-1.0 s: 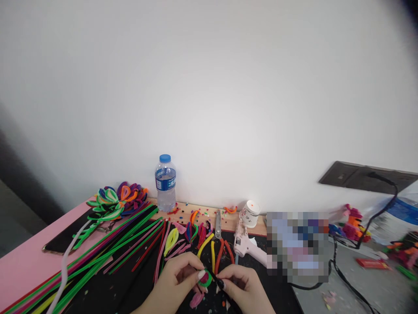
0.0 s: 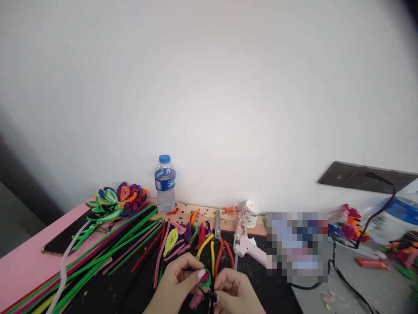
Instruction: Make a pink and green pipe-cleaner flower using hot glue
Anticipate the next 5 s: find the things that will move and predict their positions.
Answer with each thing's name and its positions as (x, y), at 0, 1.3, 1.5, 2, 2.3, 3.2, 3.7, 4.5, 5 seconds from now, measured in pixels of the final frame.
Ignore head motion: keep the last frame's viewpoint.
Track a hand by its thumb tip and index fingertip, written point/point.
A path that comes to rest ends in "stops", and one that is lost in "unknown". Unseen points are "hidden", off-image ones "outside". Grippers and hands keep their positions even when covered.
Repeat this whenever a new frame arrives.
pink and green pipe-cleaner coil: (205, 277) (210, 284) (210, 285) (210, 284) (209, 281) (209, 281) (209, 282) (209, 285) (209, 286)
left hand: (205, 270)/(200, 272) (211, 275)/(203, 281) (211, 277)/(204, 282) (212, 277)/(204, 283) (210, 276)/(203, 282) (209, 277)/(203, 285) (211, 276)/(206, 281) (212, 280)/(204, 281) (212, 279)/(202, 283)
right hand: (208, 295)/(217, 291) (205, 300)/(216, 291) (205, 299)/(216, 291) (204, 299)/(217, 291) (208, 286)/(218, 283) (211, 284)/(218, 285) (211, 283)/(218, 283) (216, 283)/(214, 276) (215, 283)/(212, 279)

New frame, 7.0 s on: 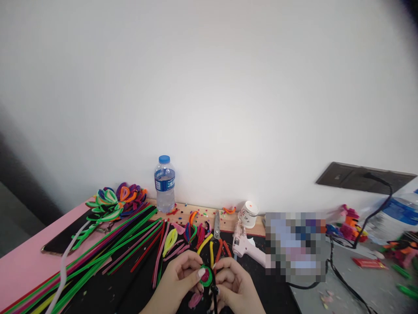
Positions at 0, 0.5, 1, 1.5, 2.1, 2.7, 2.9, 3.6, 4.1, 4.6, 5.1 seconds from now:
pink and green pipe-cleaner coil: (206, 277) (207, 281) (207, 278) (206, 272) (207, 277) (208, 278) (201, 263) (196, 254) (195, 252) (192, 247) (196, 252)
black pipe cleaner: (215, 294) (211, 298) (213, 296) (221, 288) (238, 283) (239, 271) (229, 270) (223, 262) (223, 253) (219, 247) (214, 253)
pale pink hot glue gun: (247, 248) (247, 248) (247, 248) (247, 248) (247, 248) (247, 248) (247, 248) (245, 245) (244, 242) (259, 245) (235, 259)
left hand: (205, 270)/(201, 266) (207, 274)/(204, 271) (207, 273)/(202, 270) (205, 266)/(199, 264) (206, 270)/(201, 265) (207, 272)/(204, 269) (200, 259)/(197, 255) (195, 251)/(193, 251) (194, 250)/(193, 248) (191, 246)/(189, 245) (193, 251)/(192, 250)
right hand: (211, 289)/(215, 271) (207, 297)/(214, 278) (208, 293)/(216, 275) (224, 268)/(219, 258) (218, 273)/(214, 269) (222, 268)/(216, 265) (230, 268)/(226, 252) (253, 255)/(250, 239) (250, 249)/(245, 236) (246, 249)/(244, 236) (227, 267)/(226, 256)

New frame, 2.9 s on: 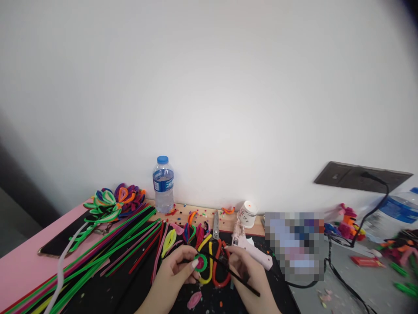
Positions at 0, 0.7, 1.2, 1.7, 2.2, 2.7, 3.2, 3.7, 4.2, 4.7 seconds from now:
pink and green pipe-cleaner coil: (201, 263) (195, 254) (194, 252) (192, 247) (195, 253) (197, 255) (197, 255) (195, 254) (193, 251) (193, 249)
black pipe cleaner: (229, 270) (222, 262) (222, 253) (218, 247) (213, 253) (215, 260) (215, 261) (206, 245) (204, 243) (204, 241)
pale pink hot glue gun: (246, 248) (244, 245) (243, 242) (258, 245) (234, 259) stops
left hand: (199, 260)/(196, 256) (194, 252)/(192, 251) (193, 250)/(192, 249) (190, 246)/(188, 245) (192, 251)/(191, 251) (194, 253)/(192, 255) (193, 254)/(193, 256) (193, 252)/(191, 251) (192, 248)/(190, 247) (191, 247)/(189, 247)
right hand: (229, 268)/(225, 252) (252, 255)/(249, 239) (249, 249)/(244, 236) (245, 249)/(244, 236) (226, 267)/(225, 256) (225, 266)/(225, 264) (225, 266)/(223, 266) (226, 264)/(226, 270) (226, 263)/(226, 263) (223, 264)/(227, 271)

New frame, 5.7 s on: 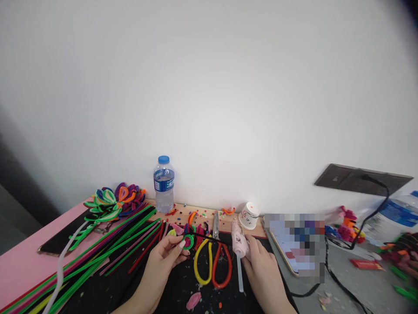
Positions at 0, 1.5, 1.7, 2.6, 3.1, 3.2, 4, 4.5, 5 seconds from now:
pink and green pipe-cleaner coil: (187, 242) (197, 257) (197, 256) (197, 258) (198, 261) (198, 261) (200, 265) (201, 267) (203, 269)
black pipe cleaner: (213, 239) (215, 263) (214, 266) (209, 275) (207, 280) (207, 280) (205, 282) (204, 284) (204, 286)
pale pink hot glue gun: (241, 243) (242, 255) stops
left hand: (185, 241)/(184, 240) (195, 254)/(192, 255) (195, 254)/(192, 255) (197, 256)/(190, 258) (198, 259)/(192, 261) (198, 259)/(193, 262) (201, 262)/(194, 264) (201, 263)/(195, 266) (202, 267)/(195, 268)
right hand: (247, 253)/(243, 238) (229, 274)/(216, 265) (228, 276)/(215, 270) (222, 281)/(210, 280) (217, 284)/(207, 286) (217, 284)/(207, 286) (214, 285)/(206, 289) (213, 287)/(206, 290) (214, 288)/(206, 293)

